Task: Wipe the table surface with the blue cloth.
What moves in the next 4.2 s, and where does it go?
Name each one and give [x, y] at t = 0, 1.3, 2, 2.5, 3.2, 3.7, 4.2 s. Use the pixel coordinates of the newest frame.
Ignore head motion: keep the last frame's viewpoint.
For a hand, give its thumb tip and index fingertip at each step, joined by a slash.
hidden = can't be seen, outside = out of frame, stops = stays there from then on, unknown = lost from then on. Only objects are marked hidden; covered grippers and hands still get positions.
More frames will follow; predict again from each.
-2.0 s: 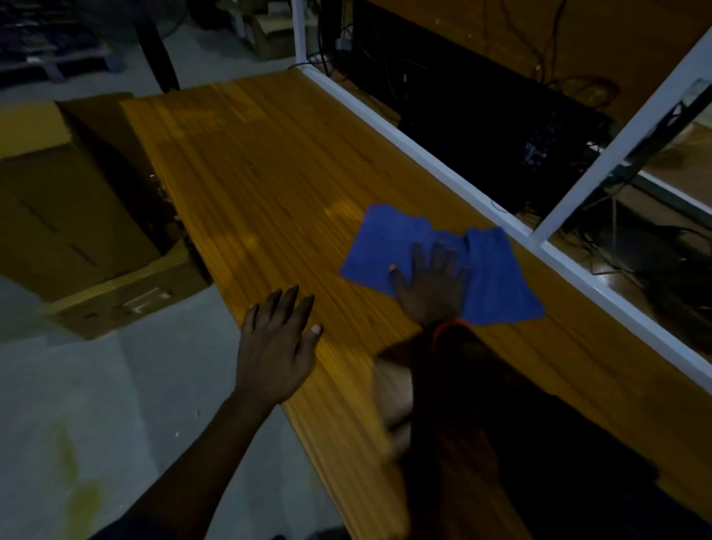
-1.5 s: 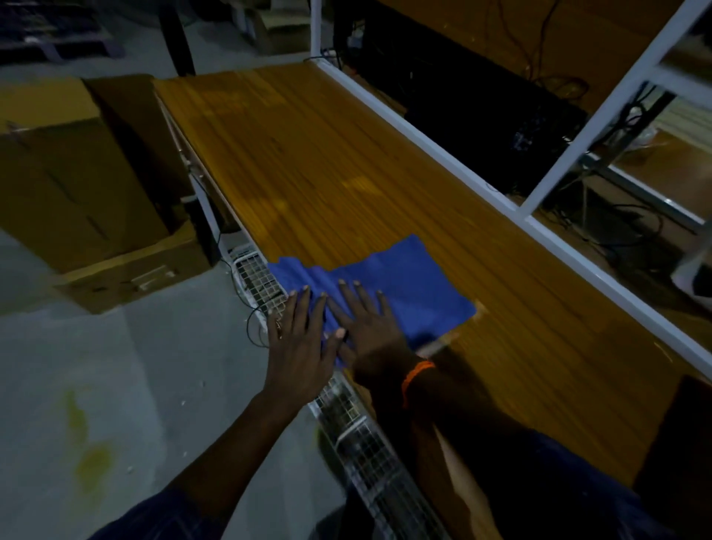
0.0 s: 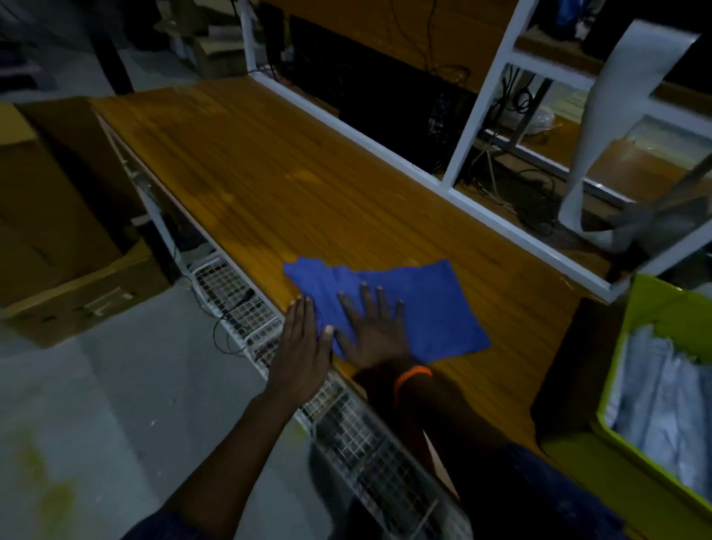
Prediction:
blue cloth: [392, 303] [497, 298] [489, 501] outside [603, 443] [500, 457] [572, 384]
yellow plastic bin of white packets: [651, 406] [651, 406] [651, 406] [684, 429] [398, 248] [392, 235] [392, 235]
left hand: [329, 328]/[311, 301] [393, 347]/[378, 317] [409, 388]/[397, 364] [627, 449]/[584, 409] [332, 241]/[322, 247] [425, 419]/[423, 402] [475, 407]/[464, 373]
right hand: [336, 328]/[345, 303] [460, 288]/[490, 284] outside/[442, 497] outside [648, 479]/[632, 442] [435, 469]/[467, 430] [516, 391]/[537, 364]

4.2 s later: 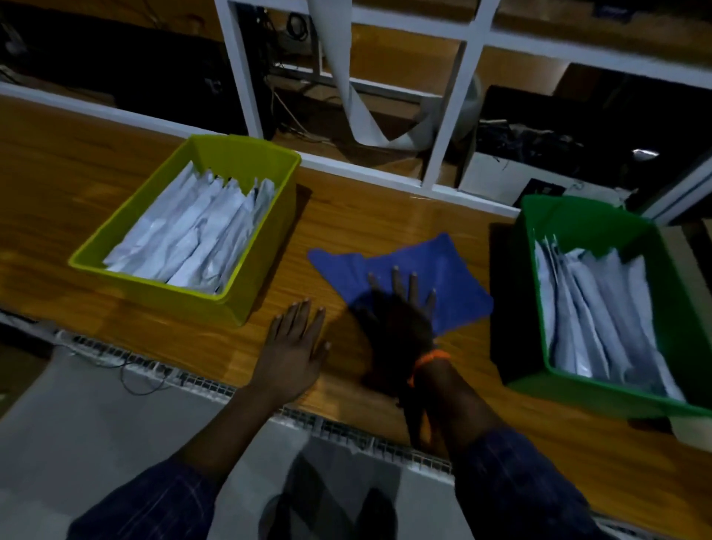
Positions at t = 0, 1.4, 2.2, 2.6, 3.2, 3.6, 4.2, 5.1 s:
blue cloth: [400, 283] [440, 420] [603, 466] [456, 417] [485, 356] [515, 243] [561, 345] [584, 424]
green plastic bin of white packets: [606, 310] [606, 310] [453, 287] [335, 254] [325, 253] stops
left hand: [327, 342]/[319, 316] [336, 356]/[336, 329] [381, 315]/[394, 307] [268, 278]/[250, 268] [430, 389]/[428, 356] [465, 370]/[446, 331] [469, 364]/[461, 329] [462, 388]/[457, 356]
right hand: [361, 310]/[375, 278] [415, 458]/[421, 423] [639, 510]/[621, 477] [441, 442]/[453, 402] [429, 370]/[442, 332] [480, 243]/[493, 223] [524, 350]/[538, 318] [537, 424]/[559, 391]

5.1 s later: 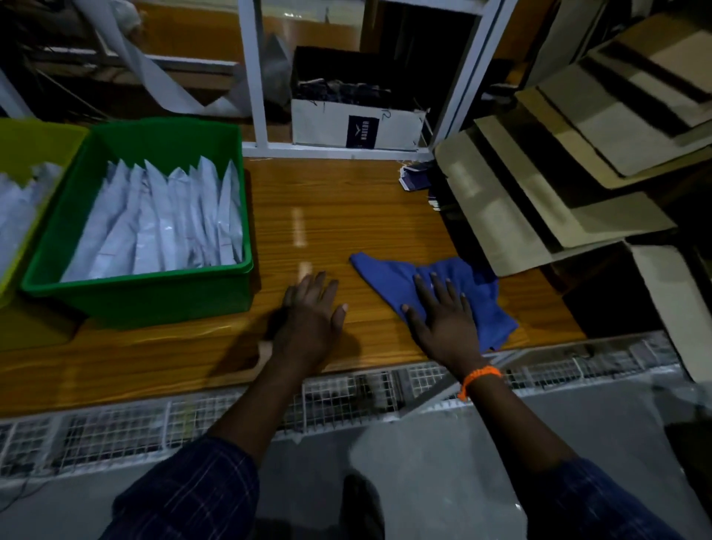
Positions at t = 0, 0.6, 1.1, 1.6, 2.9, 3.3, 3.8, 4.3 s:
blue cloth: [439, 292] [473, 334] [326, 336] [93, 379] [228, 368] [248, 358] [276, 411] [279, 376]
yellow plastic bin of white packets: [28, 217] [28, 217] [28, 217] [28, 217] [309, 220] [308, 210] [326, 209] [326, 209]
left hand: [343, 305]/[333, 283] [307, 379]/[313, 341] [248, 393]/[236, 357] outside [227, 310]/[204, 263] [226, 318]/[218, 307] [178, 432]/[188, 382] [114, 448]/[128, 380]
right hand: [408, 308]/[418, 277] [455, 365]/[455, 319] [296, 384]/[288, 343] [28, 418]/[13, 378] [327, 296]/[361, 296] [342, 284]/[354, 252] [304, 388]/[316, 371] [297, 404]/[274, 344]

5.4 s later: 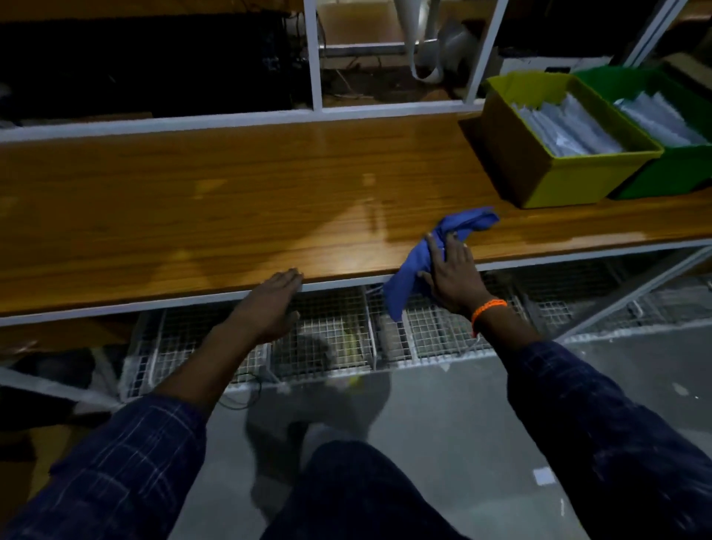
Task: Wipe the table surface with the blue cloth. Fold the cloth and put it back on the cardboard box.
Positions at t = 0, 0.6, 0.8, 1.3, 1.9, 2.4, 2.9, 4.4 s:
blue cloth: [428, 254] [222, 270] [222, 275] outside outside outside outside [61, 256]
left hand: [300, 310]/[299, 266] [144, 325]/[162, 282] [104, 332]/[120, 288] outside outside outside outside [12, 249]/[20, 260]
right hand: [418, 267]/[433, 237] [212, 292]/[228, 261] [215, 295]/[232, 267] outside outside outside outside [79, 245]/[93, 228]

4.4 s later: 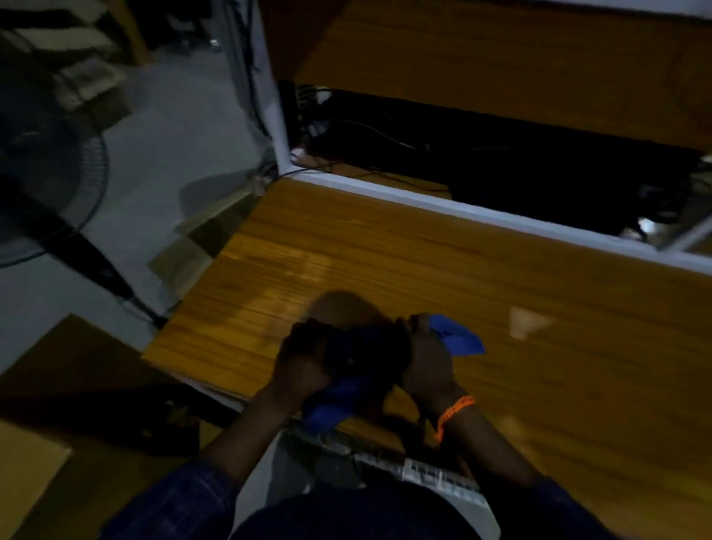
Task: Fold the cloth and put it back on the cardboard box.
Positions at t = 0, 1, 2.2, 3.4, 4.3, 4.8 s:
blue cloth: [373, 362] [446, 539] outside [477, 370] [451, 365] [422, 381]
left hand: [346, 350]/[330, 346] [428, 460]/[436, 455] [599, 517]/[573, 525] [451, 310]/[456, 315] [429, 301]/[438, 298] unknown
right hand: [389, 352]/[401, 332] outside outside [571, 414]/[562, 413] [531, 368]/[530, 369] [447, 460]/[445, 446]

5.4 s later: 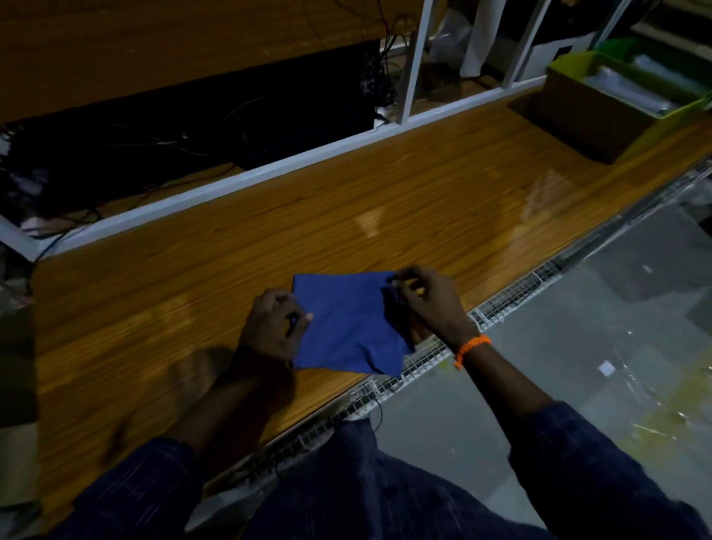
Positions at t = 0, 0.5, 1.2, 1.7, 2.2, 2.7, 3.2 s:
blue cloth: [347, 321] [388, 317] [419, 283] [416, 291] [372, 384] outside outside
left hand: [308, 317]/[300, 321] [353, 283]/[345, 281] [376, 297]/[383, 291] [399, 283]/[386, 271] [358, 409]/[348, 394] outside outside
right hand: [394, 284]/[396, 278] [424, 283]/[428, 282] [478, 298]/[471, 290] [436, 288]/[457, 266] [397, 351]/[391, 338] outside outside

